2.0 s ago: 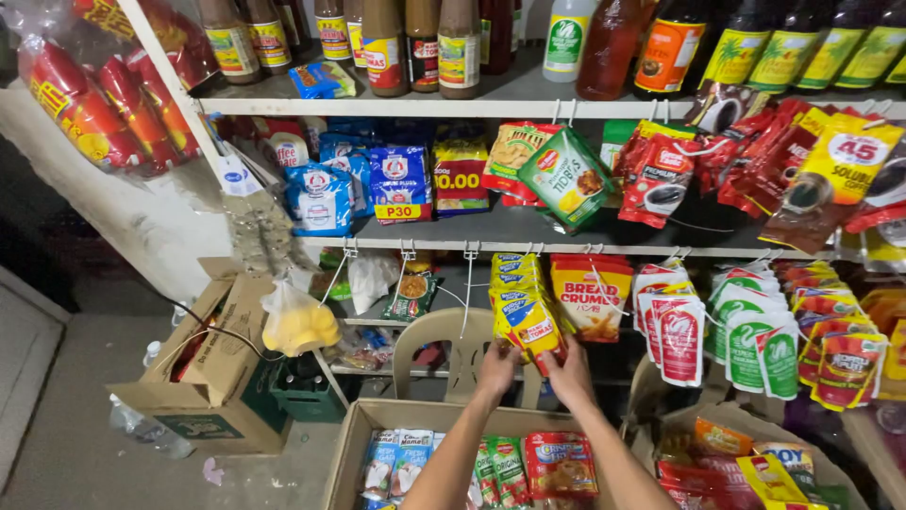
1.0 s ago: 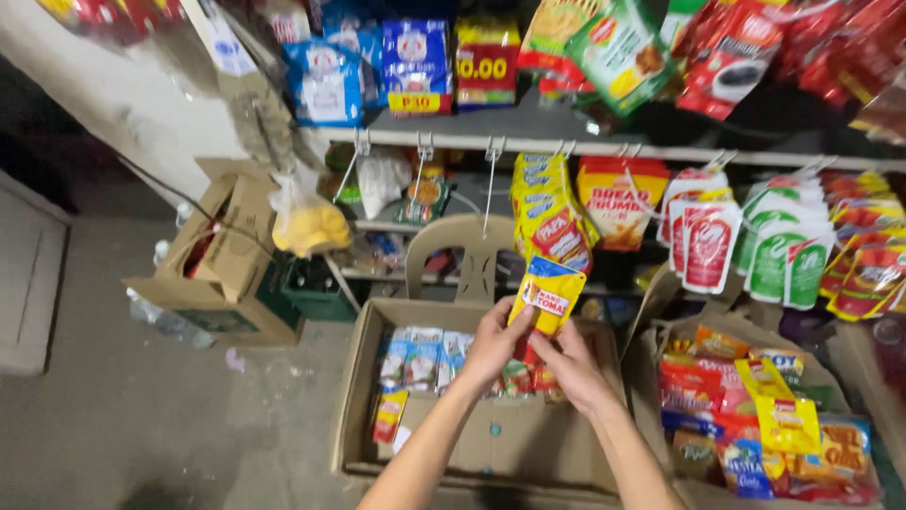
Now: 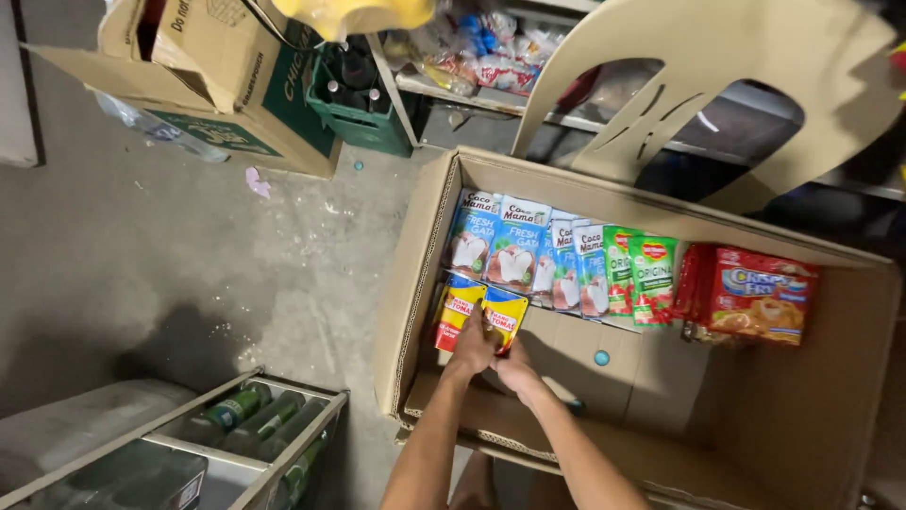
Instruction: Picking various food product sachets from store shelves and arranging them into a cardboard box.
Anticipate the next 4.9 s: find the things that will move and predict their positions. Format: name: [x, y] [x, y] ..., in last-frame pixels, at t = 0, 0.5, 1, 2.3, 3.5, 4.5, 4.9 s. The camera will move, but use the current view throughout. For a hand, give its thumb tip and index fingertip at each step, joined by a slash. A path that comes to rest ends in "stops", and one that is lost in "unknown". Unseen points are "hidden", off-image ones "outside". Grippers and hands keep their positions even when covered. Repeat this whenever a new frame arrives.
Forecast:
yellow and red Mang Tomas sauce sachet: [501, 317] [481, 309] stops
red Papa banana ketchup sachet: outside outside outside outside [525, 332] [504, 315] [504, 315]
left hand: [495, 337]/[483, 306] [478, 344]/[459, 299] [616, 309]/[616, 269] outside [511, 372]/[508, 329] [613, 292]/[603, 260] outside
right hand: [485, 356]/[495, 340] [469, 355]/[498, 322] [694, 337]/[718, 309] outside [529, 351]/[523, 346] [668, 316]/[674, 295] outside

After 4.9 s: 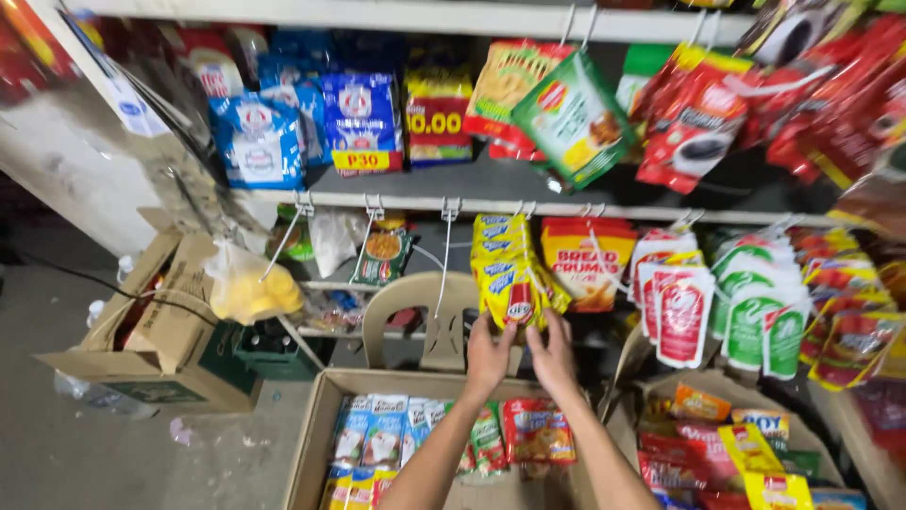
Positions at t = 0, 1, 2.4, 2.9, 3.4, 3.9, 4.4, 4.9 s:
yellow UFC ketchup sachet: [515, 299] [474, 439] [425, 502] [424, 492] stops
yellow UFC ketchup sachet: hidden [507, 295] [507, 295] [507, 295] [515, 291] [514, 345] [458, 458] [448, 490]
left hand: [513, 323]/[494, 307] [452, 438]/[463, 428] outside/[396, 474] [487, 367]/[459, 340] [512, 325]/[498, 305] [513, 358]/[509, 337] [460, 485]/[446, 452] outside/[434, 485]
right hand: [530, 328]/[547, 307] [472, 482]/[472, 438] outside [520, 414]/[528, 397] [519, 318]/[535, 293] [527, 340]/[522, 334] [460, 490]/[467, 460] outside/[456, 502]

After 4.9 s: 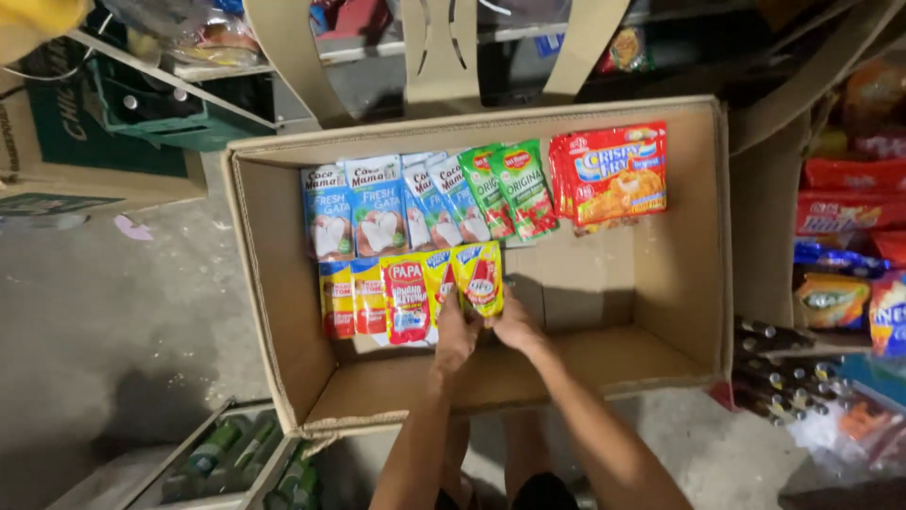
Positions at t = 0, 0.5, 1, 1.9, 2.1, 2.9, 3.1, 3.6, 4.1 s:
yellow UFC ketchup sachet: outside outside outside [902, 277] [603, 308] [509, 276] [510, 281] [521, 291] [521, 291]
left hand: [484, 318]/[463, 282] [476, 291]/[450, 257] outside [848, 282]/[754, 195] [601, 320]/[572, 277] [501, 311]/[490, 281] [498, 310]/[493, 282] [655, 138]/[635, 69] outside
right hand: [487, 319]/[493, 289] [516, 288]/[522, 261] outside [855, 250]/[769, 212] [616, 314]/[593, 296] [532, 291]/[525, 282] [539, 294]/[531, 280] [804, 49]/outside outside

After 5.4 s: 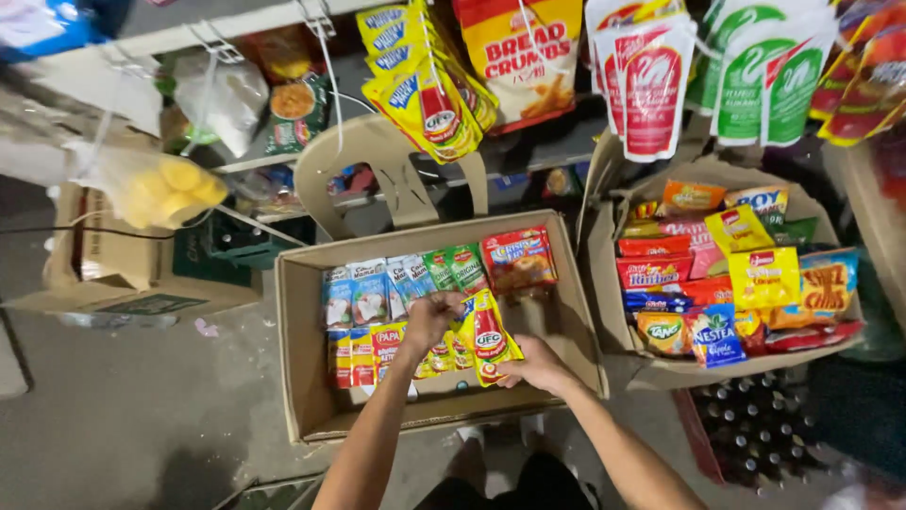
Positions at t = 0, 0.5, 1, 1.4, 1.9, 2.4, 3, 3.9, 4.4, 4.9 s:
yellow UFC ketchup sachet: [435, 116] [435, 116] [435, 116] [435, 116] [449, 115] [464, 147] [465, 237] [509, 335] stops
left hand: [460, 307]/[461, 299] [475, 313]/[479, 307] [455, 307]/[457, 293] [439, 234]/[431, 211] [429, 126]/[405, 110] [434, 122]/[416, 109] [433, 214]/[444, 201] [505, 348]/[493, 328] [498, 352]/[483, 332] [463, 216]/[434, 194]
right hand: [496, 366]/[493, 353] [495, 360]/[500, 354] [515, 367]/[513, 344] [528, 316]/[535, 292] [476, 156]/[495, 105] [472, 146]/[469, 139] [458, 281]/[462, 223] [514, 367]/[514, 353] [518, 361]/[521, 345] [520, 257]/[520, 242]

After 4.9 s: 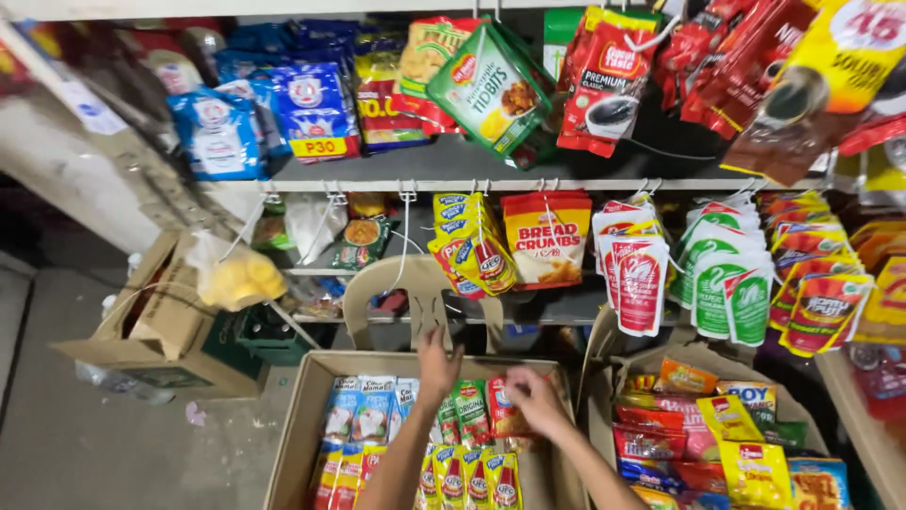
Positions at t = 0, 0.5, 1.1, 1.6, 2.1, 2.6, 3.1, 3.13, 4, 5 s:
yellow UFC ketchup sachet: [488, 264] [465, 253] [465, 295] [473, 361] [506, 472] [500, 483] [507, 485] [510, 484] hidden [461, 424]
red Papa banana ketchup sachet: [457, 269] [457, 269] [457, 269] [457, 269] [457, 269] [457, 269] [457, 269] [457, 269] [450, 251] [445, 318]
left hand: [462, 345]/[441, 321] [450, 273]/[433, 256] [436, 262]/[435, 263] [444, 319]/[460, 318] [490, 436]/[496, 441] [491, 450]/[488, 458] [457, 462]/[448, 445] [451, 460]/[442, 443] [446, 264]/[424, 239] [448, 291]/[454, 301]
right hand: [506, 392]/[509, 379] [487, 260]/[500, 229] [479, 282]/[471, 287] [487, 366]/[480, 362] [499, 504]/[495, 489] outside/[505, 504] outside/[512, 501] outside/[512, 503] [475, 263]/[491, 236] [497, 323]/[497, 317]

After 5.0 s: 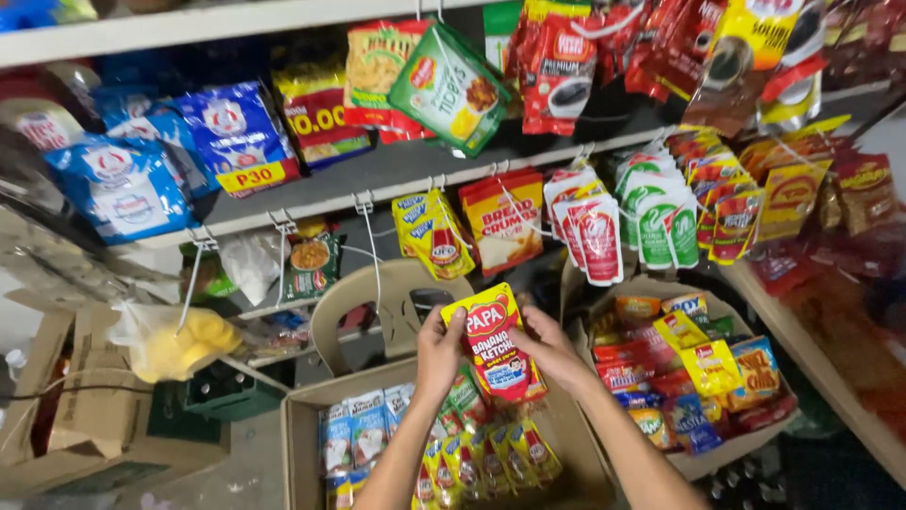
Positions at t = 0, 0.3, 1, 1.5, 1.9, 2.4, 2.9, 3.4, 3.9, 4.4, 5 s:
red Papa banana ketchup sachet: [494, 344] [519, 402] [536, 449] [524, 451] [524, 451] [524, 451] [524, 451] [524, 451] [524, 451] [524, 451] hidden
yellow UFC ketchup sachet: [440, 246] [440, 246] [440, 246] [440, 246] [440, 246] [440, 246] [444, 239] [442, 260] [420, 313] [357, 448] [337, 482]
left hand: [460, 309]/[467, 316] [490, 382]/[493, 393] [525, 448]/[514, 440] [463, 487]/[454, 476] [399, 432]/[388, 419] [437, 307]/[422, 283] [452, 259]/[415, 237] [441, 267]/[413, 251] [428, 332]/[400, 294] [358, 473]/[347, 464] outside
right hand: [513, 325]/[508, 319] [533, 456]/[530, 409] [539, 499]/[539, 480] [538, 508]/[536, 499] [481, 460]/[480, 448] [478, 336]/[484, 322] [451, 255]/[463, 227] [454, 250]/[449, 252] [439, 304]/[430, 298] [387, 412]/[381, 415] [362, 467]/[355, 462]

